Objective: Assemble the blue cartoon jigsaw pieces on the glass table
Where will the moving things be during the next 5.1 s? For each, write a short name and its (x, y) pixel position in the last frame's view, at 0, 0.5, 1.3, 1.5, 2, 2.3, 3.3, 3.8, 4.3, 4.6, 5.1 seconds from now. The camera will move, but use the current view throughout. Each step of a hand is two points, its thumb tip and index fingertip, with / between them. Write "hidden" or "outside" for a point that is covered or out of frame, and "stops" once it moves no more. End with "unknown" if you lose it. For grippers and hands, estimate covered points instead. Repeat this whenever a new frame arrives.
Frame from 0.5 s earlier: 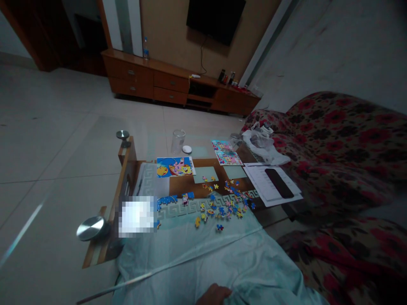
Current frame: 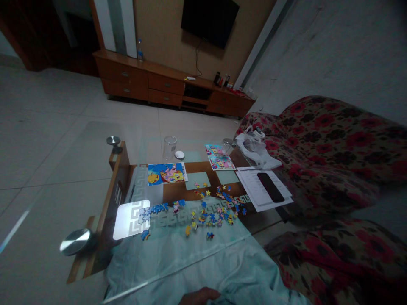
blue jigsaw piece: (182, 203) (182, 203) (168, 204) stops

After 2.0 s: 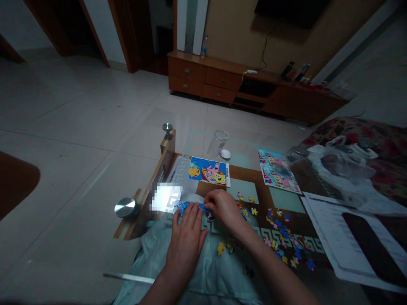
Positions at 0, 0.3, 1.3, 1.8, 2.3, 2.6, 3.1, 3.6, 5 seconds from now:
left hand: (202, 224)/(203, 209) (202, 224)/(204, 210) (206, 226)/(207, 211) (206, 227)/(207, 210) (206, 227)/(207, 210) (206, 227)/(207, 210) (206, 227)/(207, 210) (205, 226)/(207, 210) (179, 219)/(177, 203)
right hand: (208, 204)/(205, 205) (208, 203)/(206, 205) (217, 211)/(214, 208) (214, 210)/(210, 205) (212, 209)/(210, 207) (213, 208)/(210, 208) (214, 211)/(210, 208) (211, 211)/(208, 209) (225, 221)/(215, 210)

